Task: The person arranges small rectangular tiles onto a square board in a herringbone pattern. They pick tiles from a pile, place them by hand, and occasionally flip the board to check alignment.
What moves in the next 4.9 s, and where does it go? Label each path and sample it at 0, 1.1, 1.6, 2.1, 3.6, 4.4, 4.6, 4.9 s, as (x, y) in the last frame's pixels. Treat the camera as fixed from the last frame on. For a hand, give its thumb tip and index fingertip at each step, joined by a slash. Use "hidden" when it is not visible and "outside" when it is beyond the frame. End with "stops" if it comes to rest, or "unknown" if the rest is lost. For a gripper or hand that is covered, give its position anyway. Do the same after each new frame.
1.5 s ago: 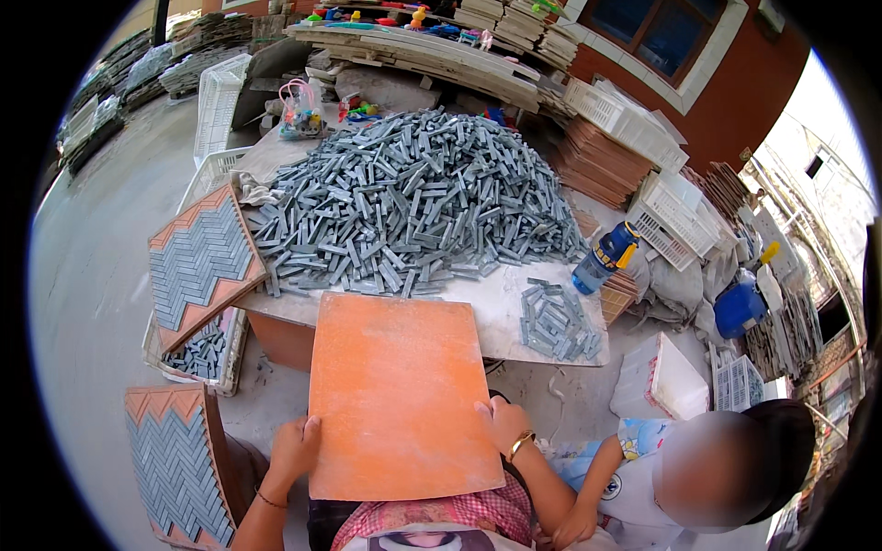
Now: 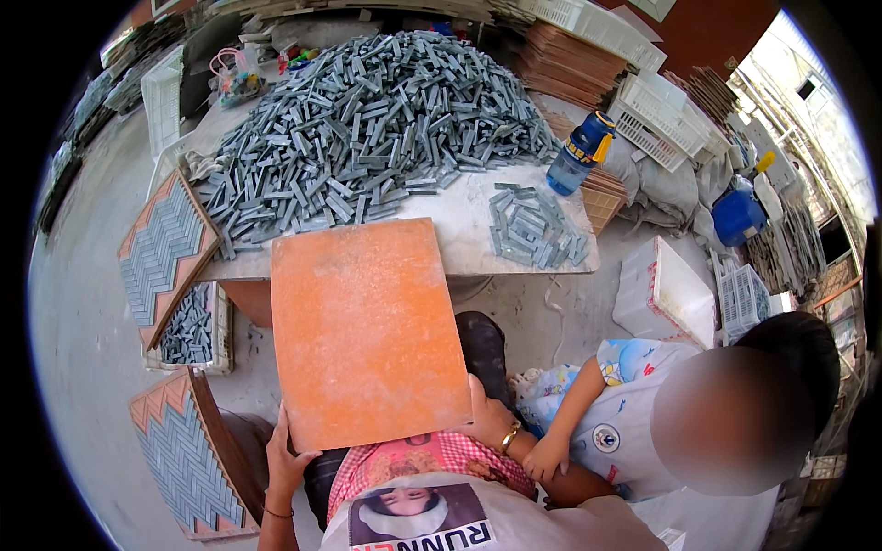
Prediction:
orange herringbone mold board, dusty back: (367, 335) (369, 342) (368, 341) (370, 342) (370, 344) (367, 338) (354, 344) (324, 263)
left hand: (320, 455)/(282, 403) (294, 370)/(276, 336) (296, 369)/(275, 332) (300, 377)/(277, 337) (306, 272)/(299, 247) (316, 421)/(281, 379) (272, 414)/(260, 367) (125, 260)/(188, 206)
right hand: (447, 427)/(471, 372) (442, 332)/(456, 295) (440, 324)/(455, 284) (441, 331)/(455, 291) (397, 250)/(402, 233) (445, 379)/(465, 334) (465, 365)/(467, 324) (565, 208)/(483, 212)

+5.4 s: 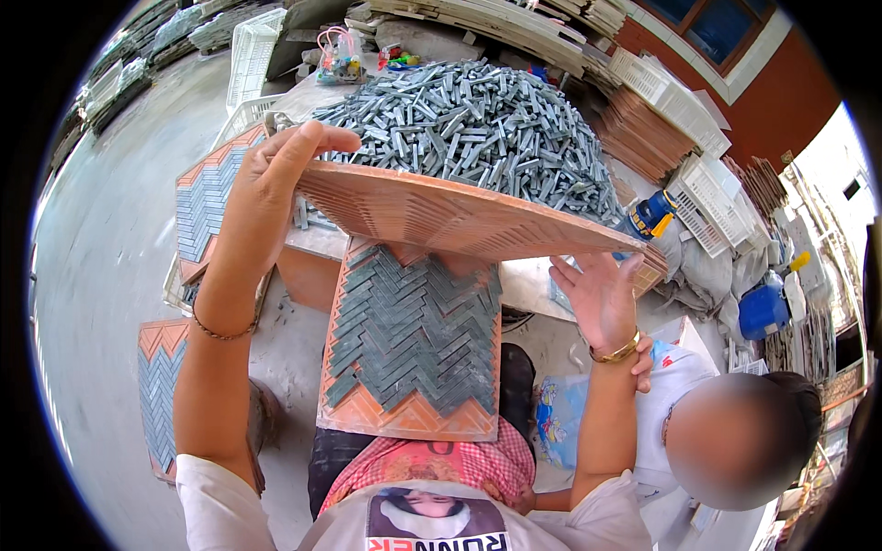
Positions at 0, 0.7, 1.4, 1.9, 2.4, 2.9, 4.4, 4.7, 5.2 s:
orange herringbone mold board, dusty back: (455, 218) (472, 196) (469, 183) (466, 183) (464, 186) (460, 195) (469, 196) (467, 194) hidden
small gray rectangular tile: hidden hidden (490, 287) (488, 291) (495, 298) (490, 290) (491, 311) (493, 314) (490, 308)
left hand: (317, 121)/(352, 145) (310, 91)/(345, 122) (312, 81)/(345, 121) (310, 81)/(343, 121) (312, 92)/(345, 133) (309, 103)/(342, 145) (303, 96)/(334, 141) (304, 94)/(334, 138) unknown
right hand: (644, 254)/(576, 226) (526, 293)/(523, 285) (491, 294)/(495, 283) (490, 297)/(493, 285) (497, 300)/(498, 290) (499, 294)/(492, 279) (490, 317)/(494, 307) (491, 318)/(496, 310) (485, 312)/(491, 303)

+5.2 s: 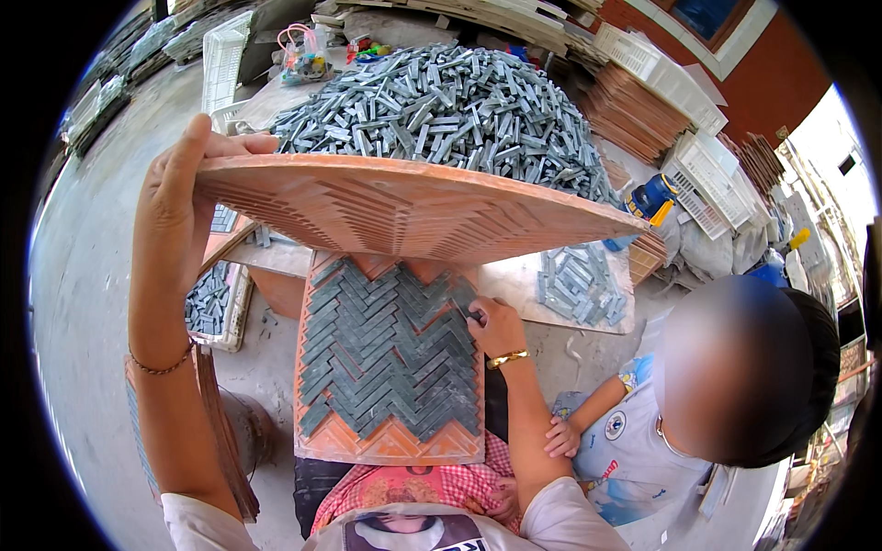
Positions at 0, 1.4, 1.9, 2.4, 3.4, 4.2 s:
orange herringbone mold board, dusty back: hidden (412, 196) (404, 197) (405, 199) (403, 196) (390, 291)
small gray rectangular tile: (473, 315) (463, 300) (461, 301) (476, 308) (471, 296) hidden
right hand: (468, 320)/(474, 311) (465, 312)/(458, 299) (467, 313)/(456, 291) (480, 314)/(476, 295) (472, 299)/(474, 288) (566, 307)/(524, 300)

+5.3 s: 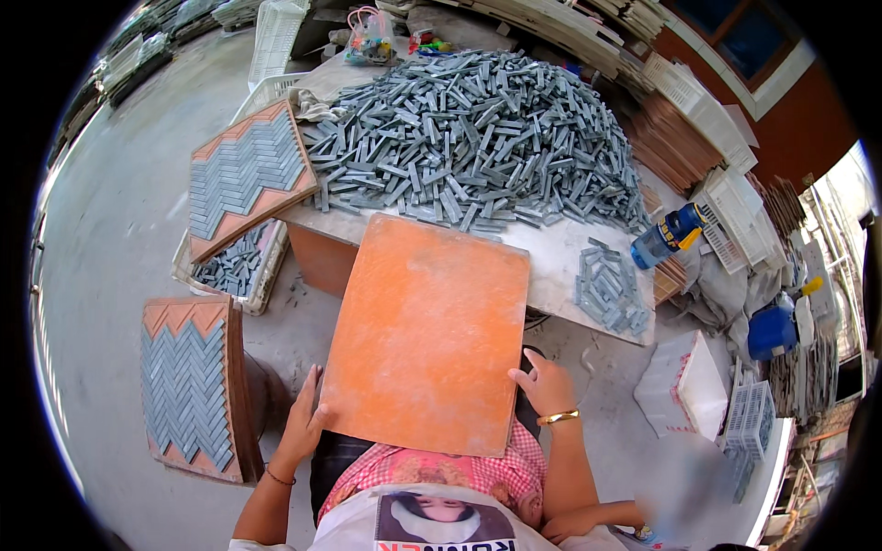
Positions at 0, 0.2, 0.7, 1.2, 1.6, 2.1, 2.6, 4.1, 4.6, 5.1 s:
orange herringbone mold board: hidden hidden hidden hidden hidden hidden hidden (488, 324) (439, 332) (440, 328)
left hand: (326, 397)/(310, 363) (321, 314)/(330, 312) (362, 292)/(370, 296) (372, 299)/(375, 291) (371, 306)/(371, 292) (377, 303)/(380, 297) (359, 327)/(350, 294) (365, 264)/(385, 232) (361, 303)/(376, 288) (348, 415)/(329, 370)
right hand: (514, 367)/(533, 349) (525, 325)/(515, 333) (495, 330)/(503, 333) (500, 327)/(505, 335) (496, 337)/(497, 333) (493, 336)/(495, 325) (500, 356)/(525, 332) (585, 285)/(582, 260) (513, 325)/(514, 307) (513, 422)/(516, 411)

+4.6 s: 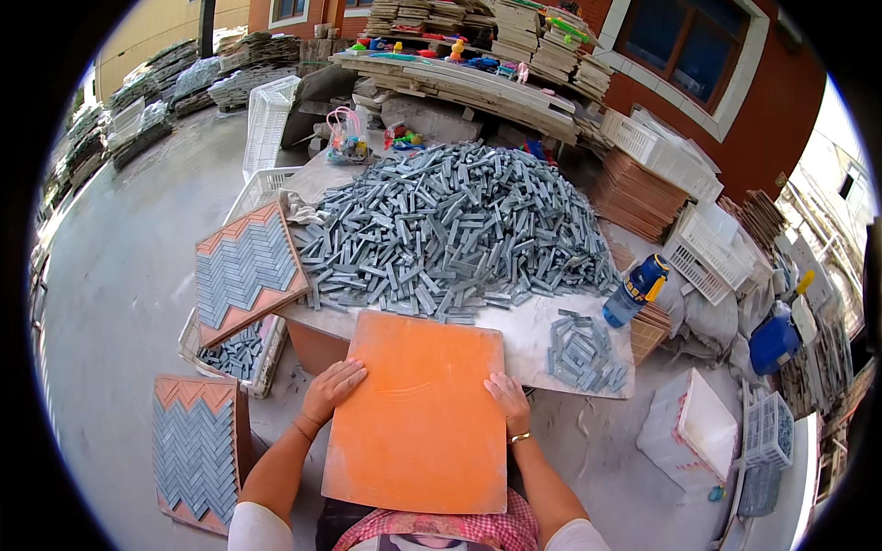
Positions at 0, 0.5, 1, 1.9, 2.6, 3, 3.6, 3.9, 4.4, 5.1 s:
orange herringbone mold board, dusty back: hidden hidden (422, 419) (422, 419) (422, 419) (422, 419) (422, 419) (425, 412) (427, 406) (437, 407)
orange herringbone mold board: (420, 410) (419, 408) (428, 363) (472, 185) (492, 220) (497, 234) (486, 236) stops
left hand: (352, 389)/(364, 376) (345, 484)/(327, 446) (250, 364)/(269, 272) (387, 206)/(375, 198) (303, 442)/(308, 439) (317, 464)/(320, 456) (345, 480)/(322, 451) (379, 489)/(340, 442) (384, 484)/(366, 446) (378, 484)/(343, 446)
right hand: (490, 400)/(489, 383) (500, 485)/(503, 475) (598, 368)/(566, 370) (535, 247)/(528, 261) (528, 274)/(549, 273) (528, 286)/(556, 281) (518, 394)/(523, 379) (465, 477)/(464, 466) (423, 470)/(422, 461) (369, 426)/(349, 399)

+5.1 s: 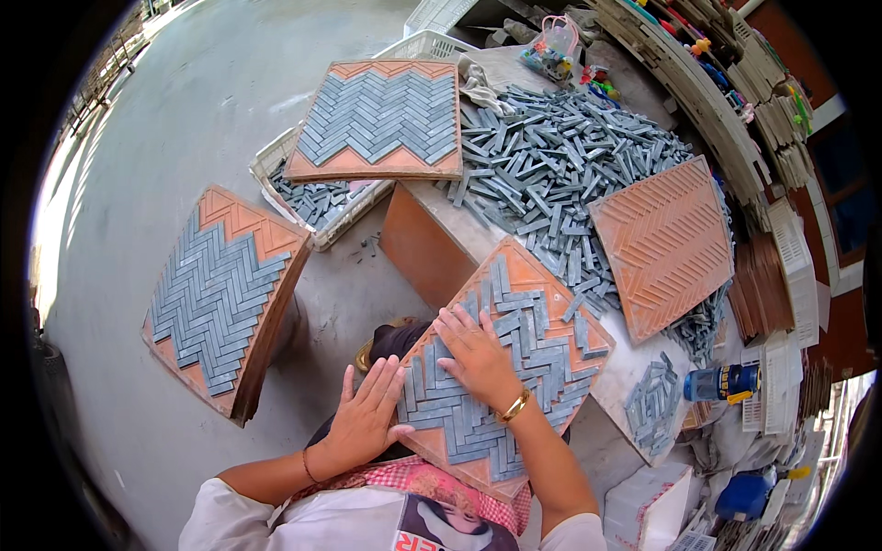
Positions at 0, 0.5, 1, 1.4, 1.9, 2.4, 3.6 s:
left hand: (413, 431)/(401, 373) (421, 434)/(414, 381) (415, 429)/(412, 378) (410, 427)/(405, 377) (404, 430)/(396, 378) (402, 421)/(387, 363) (425, 420)/(428, 367)
right hand: (440, 364)/(438, 326) (431, 384)/(427, 343) (430, 385)/(428, 348) (428, 429)/(440, 412) (424, 419)/(434, 414) (440, 417)/(448, 408) (417, 437)/(446, 380)

